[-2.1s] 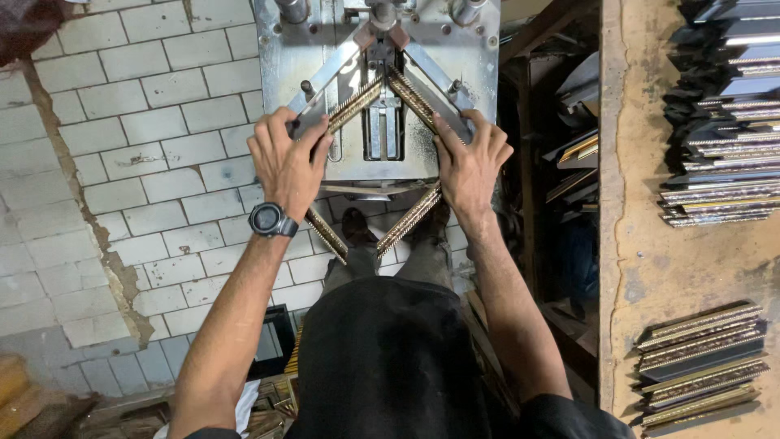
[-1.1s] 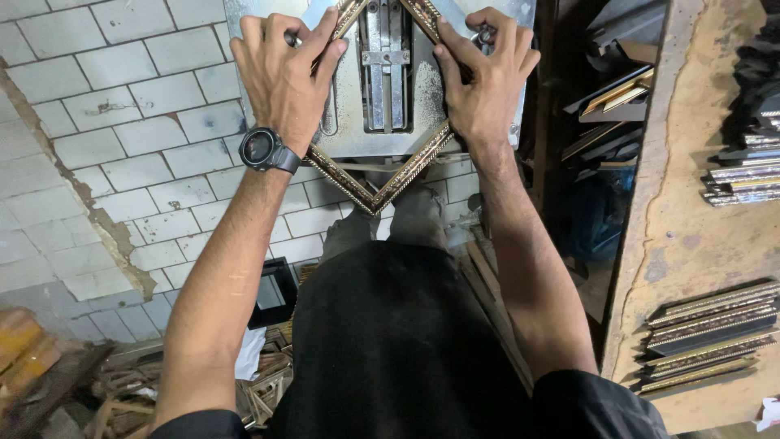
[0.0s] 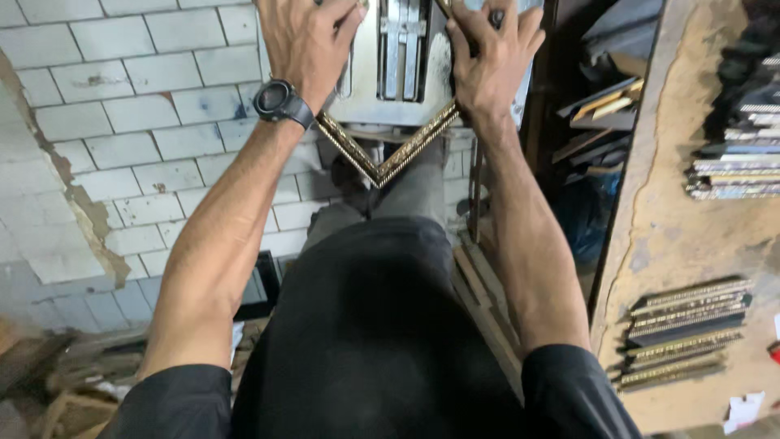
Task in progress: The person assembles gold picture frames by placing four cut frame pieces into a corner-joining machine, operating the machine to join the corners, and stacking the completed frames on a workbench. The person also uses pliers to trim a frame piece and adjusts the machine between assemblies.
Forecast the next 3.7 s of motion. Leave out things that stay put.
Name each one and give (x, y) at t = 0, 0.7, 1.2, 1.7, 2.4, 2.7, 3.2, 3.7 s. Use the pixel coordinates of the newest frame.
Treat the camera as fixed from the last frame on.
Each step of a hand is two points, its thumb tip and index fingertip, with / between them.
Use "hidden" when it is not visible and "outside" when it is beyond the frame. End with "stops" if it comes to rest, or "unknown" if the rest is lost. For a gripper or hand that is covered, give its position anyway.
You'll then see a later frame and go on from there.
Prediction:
gold picture frame: (388, 67) (384, 76) (381, 64) (194, 100) (381, 80) (385, 76) (382, 82) (384, 86)
left hand: (366, 27)/(356, 24) (348, 28)/(344, 7) (362, 183)/(364, 178) (64, 69)/(103, 90) (339, 44)/(337, 15) (346, 37)/(344, 10) (343, 35)/(339, 11) (347, 28)/(346, 4)
right hand: (450, 38)/(454, 19) (443, 34)/(446, 9) (456, 43)/outside (457, 36)/outside (441, 47)/(447, 20) stops

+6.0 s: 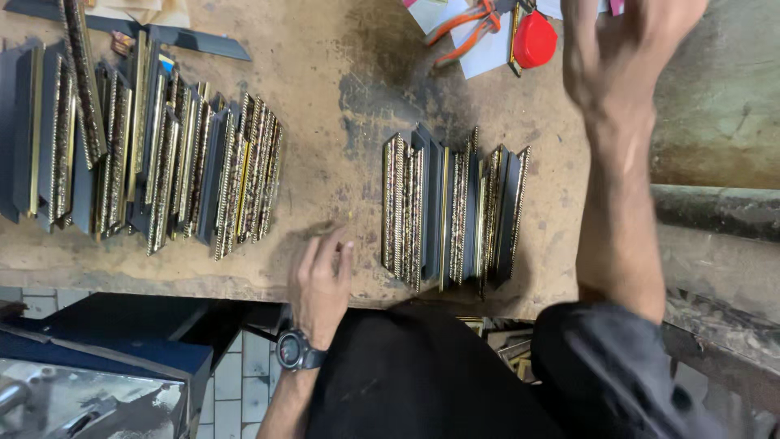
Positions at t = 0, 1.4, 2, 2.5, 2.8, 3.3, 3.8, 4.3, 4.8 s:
bundle of short gold frame pieces: (453, 213) (439, 199) (482, 261) (456, 169) (454, 168) (484, 171) (478, 200) (492, 214) (470, 169)
left hand: (348, 243)/(341, 226) (465, 209)/(433, 184) (487, 276)/(465, 212) (469, 183)/(452, 189) (469, 175)/(464, 192) (507, 207)/(469, 176) (501, 232)/(455, 171) (490, 236)/(460, 183) (484, 201)/(448, 189)

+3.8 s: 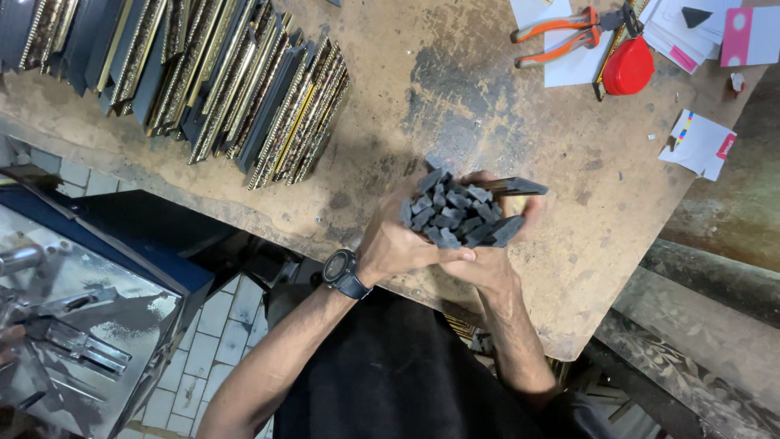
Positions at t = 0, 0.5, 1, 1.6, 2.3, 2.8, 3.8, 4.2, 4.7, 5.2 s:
bundle of short gold frame pieces: (461, 213) (478, 228) (477, 166) (433, 175) (423, 170) (428, 165) (462, 152) stops
long gold frame piece: hidden hidden hidden hidden hidden hidden hidden (274, 136) (49, 321) (45, 278)
short gold frame piece: hidden hidden hidden hidden hidden hidden (548, 176) (528, 163) (42, 280) (48, 238)
left hand: (469, 259)/(444, 173) (466, 251)/(451, 186) (474, 211)/(447, 180) (400, 180)/(361, 135) (206, 51)/(184, 8) (323, 148)/(299, 108) (384, 138)/(362, 122) (279, 189)/(256, 169) (68, 332)/(45, 331) (54, 288)/(31, 286)
right hand: (430, 242)/(474, 180) (437, 230)/(472, 190) (453, 212)/(493, 183) (462, 202)/(501, 186) (461, 191)/(504, 176) (470, 182)/(504, 164) (547, 189)/(540, 179) (477, 207)/(508, 188) (88, 283)/(54, 281) (62, 241)/(38, 238)

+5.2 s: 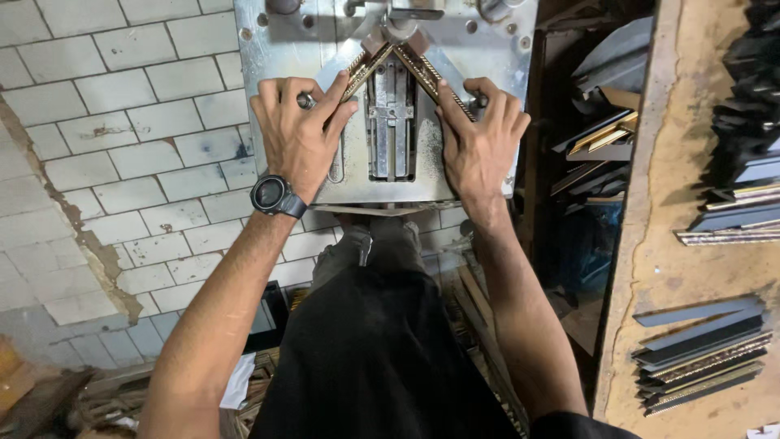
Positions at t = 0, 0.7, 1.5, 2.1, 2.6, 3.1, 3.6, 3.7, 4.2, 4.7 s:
long gold frame piece: (351, 83) (358, 66) (351, 83) (372, 142) (367, 208) stops
short gold frame piece: (433, 80) (435, 64) (434, 84) (457, 143) (457, 195) stops
long gold frame piece: hidden hidden hidden hidden hidden outside (480, 237) (381, 231) (374, 147) (374, 122)
short gold frame piece: hidden hidden hidden hidden hidden (750, 410) (612, 313) (498, 246) (443, 176) (444, 120)
left hand: (351, 107)/(346, 80) (358, 87)/(354, 72) (355, 125)/(350, 109) (370, 180)/(364, 156) (756, 292)/outside (747, 268)/outside (466, 280)/(456, 242) (376, 256)/(368, 229) (357, 171)/(349, 152) (369, 147)/(363, 127)
right hand: (443, 104)/(443, 79) (447, 94)/(447, 70) (445, 132)/(442, 106) (470, 185)/(481, 157) (755, 419)/(773, 434) (721, 421)/(727, 426) (607, 361)/(627, 350) (518, 285)/(523, 264) (460, 217)/(461, 195) (451, 144)/(453, 123)

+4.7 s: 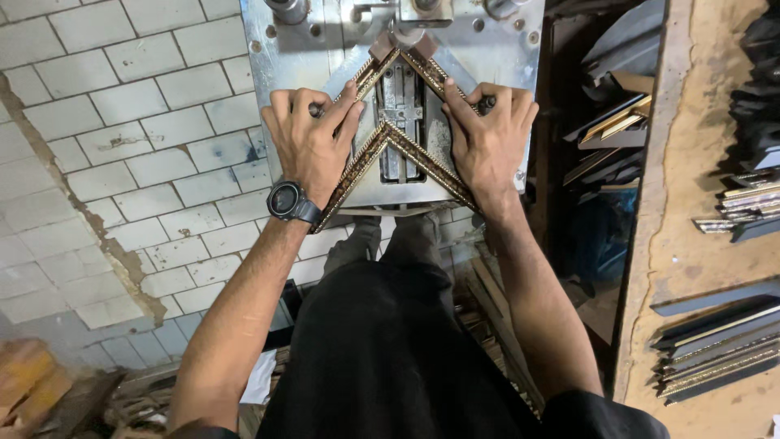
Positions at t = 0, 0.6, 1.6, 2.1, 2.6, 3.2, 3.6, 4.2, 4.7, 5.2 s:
long gold frame piece: (349, 177) (349, 177) (343, 223) (341, 243) (352, 227) hidden hidden hidden hidden hidden
short gold frame piece: (430, 167) (430, 167) (416, 180) (345, 93) (363, 90) hidden hidden hidden hidden hidden
long gold frame piece: (363, 83) (359, 90) (369, 130) (437, 101) (442, 95) hidden hidden hidden hidden hidden
short gold frame piece: (435, 83) (437, 86) (451, 154) (443, 232) (440, 226) hidden hidden hidden hidden hidden
left hand: (358, 110)/(352, 87) (358, 108)/(350, 93) (412, 198)/(428, 181) (328, 151)/(316, 140) (356, 114)/(352, 101) (359, 116)/(351, 94) (357, 111)/(351, 91) (357, 118)/(353, 99) (358, 112)/(352, 88) (371, 246)/(378, 243)
right hand: (443, 109)/(445, 85) (441, 114)/(449, 94) (458, 171)/(471, 128) (471, 146)/(472, 126) (475, 137)/(463, 111) (444, 111)/(448, 93) (438, 103)/(445, 84) (435, 113)/(450, 103) (432, 101)/(448, 94) (474, 131)/(483, 106)

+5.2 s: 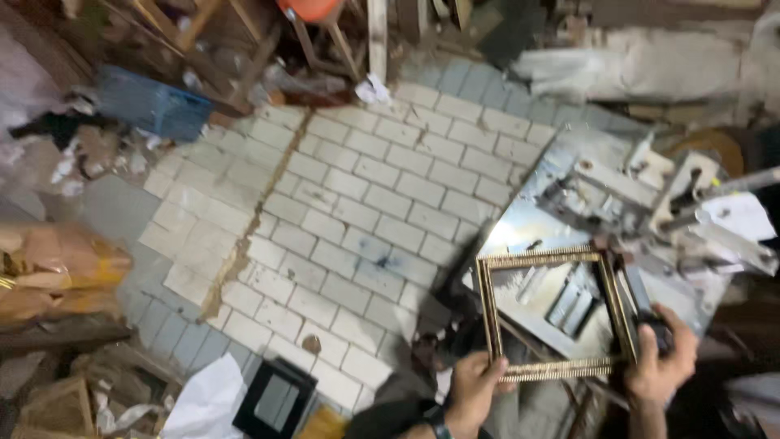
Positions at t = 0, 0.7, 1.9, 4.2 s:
gold picture frame: (556, 315) (502, 323) (570, 313) hidden
left hand: (496, 356)/(498, 361) (591, 294)/(571, 285) (565, 274)/(567, 265) outside
right hand: (643, 328)/(657, 318) (592, 345)/(609, 313) (620, 309)/(639, 312) unknown

